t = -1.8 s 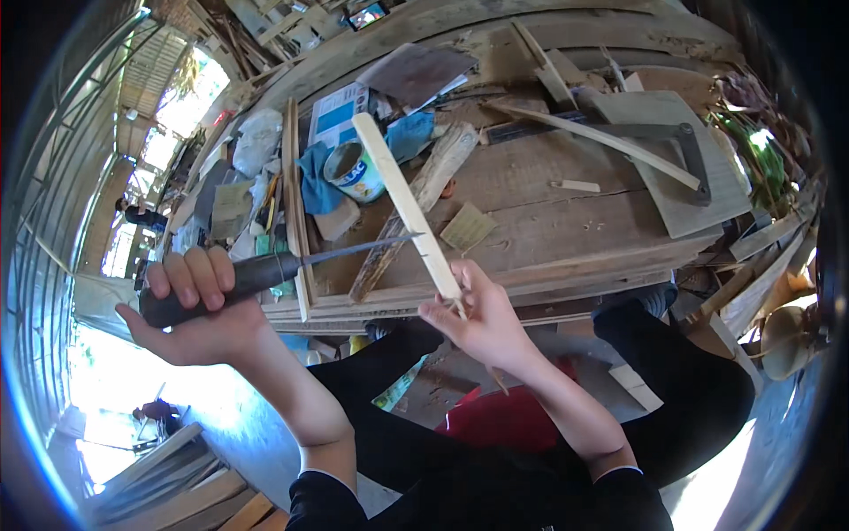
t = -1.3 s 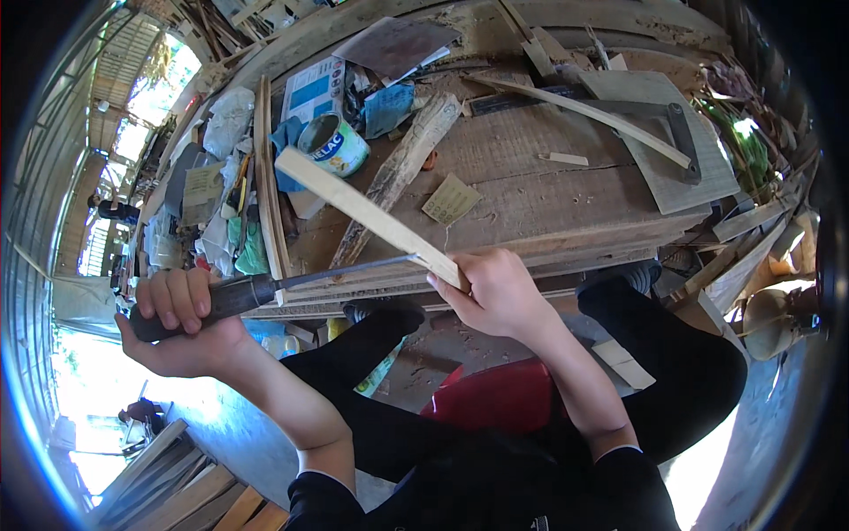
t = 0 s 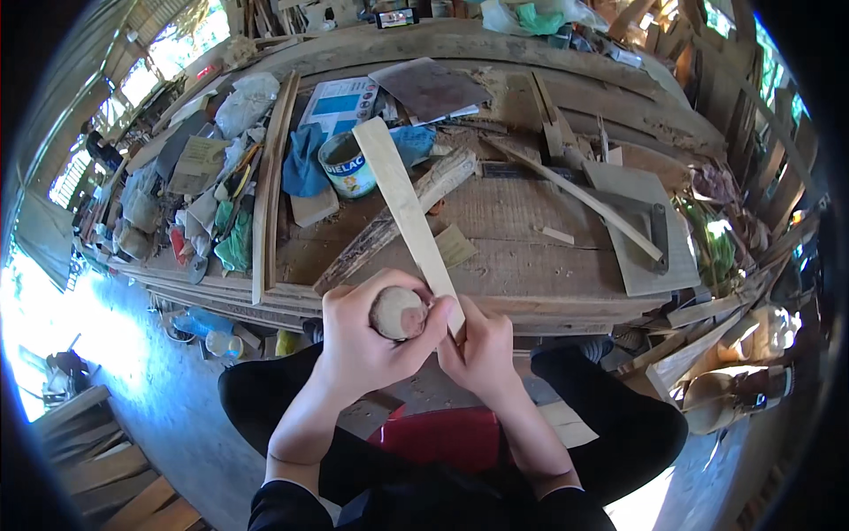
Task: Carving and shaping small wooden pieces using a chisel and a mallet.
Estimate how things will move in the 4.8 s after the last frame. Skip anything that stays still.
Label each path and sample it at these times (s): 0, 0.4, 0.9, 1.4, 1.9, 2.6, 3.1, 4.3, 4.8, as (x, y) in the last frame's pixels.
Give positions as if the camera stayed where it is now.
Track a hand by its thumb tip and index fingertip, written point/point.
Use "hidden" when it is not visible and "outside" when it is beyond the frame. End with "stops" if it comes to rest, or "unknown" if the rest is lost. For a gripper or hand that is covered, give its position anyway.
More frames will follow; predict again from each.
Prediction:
wood-handled chisel: (401, 313) (444, 314) (246, 310) (292, 289) (292, 277) (310, 276) (330, 279) (336, 253) (404, 225)
thin pale notched wooden strip: (440, 285) (459, 265) (459, 290) (449, 295) (434, 284) (441, 279) (444, 278) (448, 279) (512, 257)
left hand: (444, 307)/(424, 291) (465, 321)/(452, 310) (269, 324)/(252, 300) (156, 263)/(184, 278) (173, 244)/(195, 261) (192, 255)/(222, 270) (239, 264)/(253, 265) (271, 212)/(279, 235) (442, 207)/(432, 197)
right hand: (435, 320)/(453, 319) (447, 318)/(452, 310) (445, 310)/(459, 325) (434, 314)/(452, 324) (435, 309)/(452, 305) (436, 302)/(458, 309) (439, 298)/(460, 308) (449, 300)/(466, 304) (515, 277)/(517, 264)

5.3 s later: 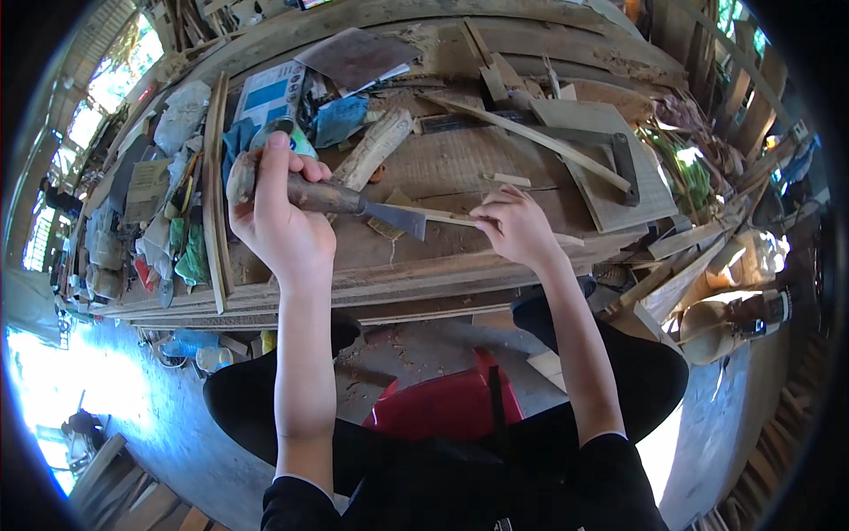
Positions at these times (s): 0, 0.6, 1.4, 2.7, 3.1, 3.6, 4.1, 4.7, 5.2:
wood-handled chisel: (338, 199) (396, 167) (401, 150) (398, 147) (395, 152) (390, 150) (393, 156) (387, 157) (362, 206)
rough wooden club mallet: (350, 177) (350, 177) (350, 177) (131, 170) (118, 193) (291, 205) (333, 200) stops
left hand: (276, 139)/(278, 160) (380, 96)/(371, 120) (365, 186)/(342, 157) (131, 169)/(164, 167) (134, 186)/(154, 176) (301, 242)/(279, 238) (331, 163)/(303, 140) (373, 166)/(363, 137) (342, 215)/(331, 193)
right hand: (482, 224)/(478, 217) (477, 229)/(473, 223) (383, 176)/(385, 169) (377, 160)/(389, 158) (373, 169)/(388, 166) (373, 176)/(379, 170) (374, 178)/(383, 172) (482, 231)/(484, 209) (483, 234)/(493, 225)

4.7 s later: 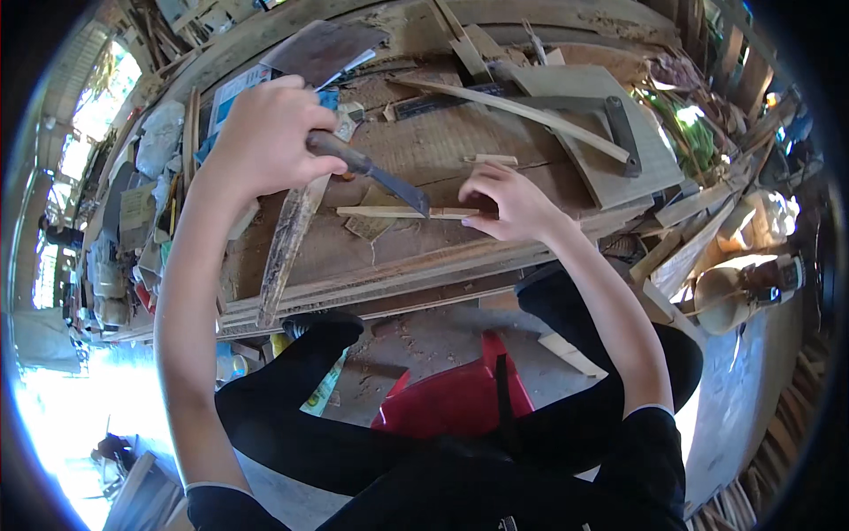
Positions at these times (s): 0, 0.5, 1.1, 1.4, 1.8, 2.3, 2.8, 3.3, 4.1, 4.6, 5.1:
wood-handled chisel: (348, 157) (337, 208) (343, 236) (337, 236) (333, 205) (384, 170) (386, 166) (431, 171) (415, 116) (394, 122) (396, 123)
rough wooden club mallet: (300, 207) (300, 207) (300, 207) (300, 207) (300, 207) (300, 207) (300, 207) (300, 207) (300, 199) (158, 124) (66, 153)
left hand: (334, 169)/(319, 139) (317, 222)/(303, 200) (301, 222)/(297, 239) (307, 245)/(303, 248) (301, 213)/(284, 196) (354, 176)/(352, 147) (355, 169)/(352, 142) (423, 149)/(417, 131) (315, 217)/(280, 195) (190, 163)/(185, 124) (131, 134)/(141, 72)
right hand: (468, 219)/(469, 195) (471, 222)/(481, 211) (469, 226)/(474, 209) (454, 225)/(457, 204) (458, 222)/(462, 208) (453, 219)/(456, 205) (451, 212)/(455, 198) (454, 198)/(460, 166) (371, 147)/(390, 147) (355, 155)/(371, 149) (366, 153)/(372, 149)

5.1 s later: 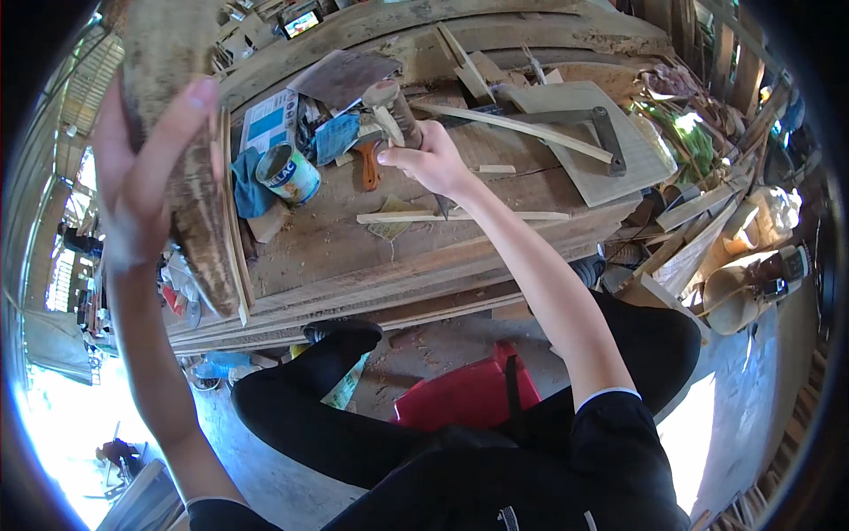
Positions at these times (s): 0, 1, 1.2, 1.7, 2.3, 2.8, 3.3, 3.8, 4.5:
wood-handled chisel: (409, 135) (482, 140) (482, 142) (460, 133) (436, 139) (459, 142) (483, 160) (504, 157) (453, 143)
rough wooden club mallet: (172, 113) (336, 228) (332, 225) (313, 170) (200, 120) (337, 211) (328, 223) (328, 223) (337, 207)
left hand: (230, 111)/(219, 76) (347, 245)/(323, 227) (340, 234)/(316, 220) (335, 187)/(301, 173) (263, 88)/(243, 61) (349, 219)/(323, 205) (409, 226)/(403, 217) (411, 225)/(403, 220) (350, 215)/(318, 206)
right hand: (385, 160)/(389, 157) (450, 152)/(465, 148) (455, 149)/(470, 147) (431, 146)/(444, 147) (405, 157)/(420, 152) (426, 154)/(446, 152) (446, 175)/(468, 168) (475, 164)/(497, 165) (418, 155)/(434, 152)

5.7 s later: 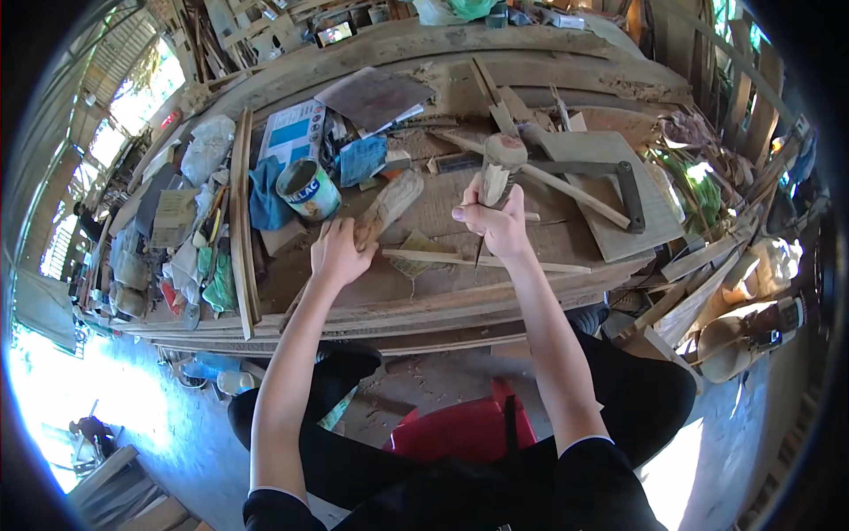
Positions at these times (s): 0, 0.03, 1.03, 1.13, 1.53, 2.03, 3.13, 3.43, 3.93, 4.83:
wood-handled chisel: (492, 196) (490, 199) (551, 222) (556, 231) (559, 247) (561, 250) (556, 250) (556, 250) (553, 246) (572, 208)
thin pale notched wooden strip: (486, 260) (486, 260) (489, 260) (488, 261) (492, 261) (493, 261) (488, 261) (488, 261) (488, 258) (503, 254)
rough wooden club mallet: (366, 228) (365, 229) (351, 242) stops
left hand: (376, 244)/(355, 225) (377, 244)/(356, 224) (436, 260)/(425, 258) (436, 261)/(424, 259) (434, 260)/(423, 257) stops
right hand: (454, 213)/(474, 206) (454, 215)/(475, 208) (543, 223)/(553, 223) (558, 227)/(565, 228) (575, 241)/(578, 247) (589, 239)/(582, 252) (581, 240)/(579, 253) (578, 237)/(575, 255) (579, 225)/(576, 241) (568, 187)/(570, 200)

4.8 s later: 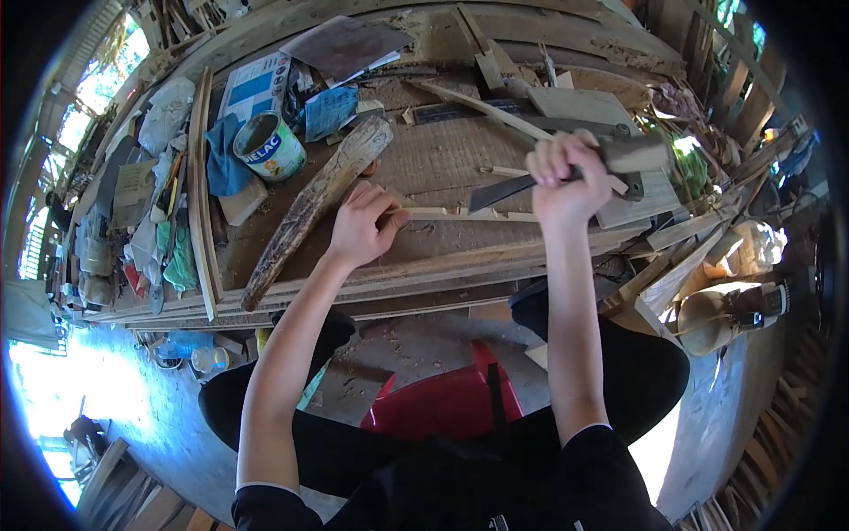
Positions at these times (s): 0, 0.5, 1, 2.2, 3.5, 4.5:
wood-handled chisel: (573, 169) (328, 202) (387, 164) (422, 138) (411, 143) (355, 188)
thin pale notched wooden strip: (486, 215) (477, 218) (477, 218) (477, 218) (477, 218) (463, 216)
rough wooden club mallet: (310, 206) (310, 206) (310, 206) (208, 83) (324, 196) (346, 198)
left hand: (403, 216)/(392, 213) (357, 187)/(339, 143) (365, 94)/(357, 110) (232, 129)/(210, 120) (326, 191)/(303, 170) (308, 192)/(316, 161)
right hand: (569, 144)/(570, 159) (361, 245)/(351, 189) (468, 191)/(461, 178) (379, 163)/(399, 164) (373, 169)/(397, 165) (470, 223)/(477, 216)

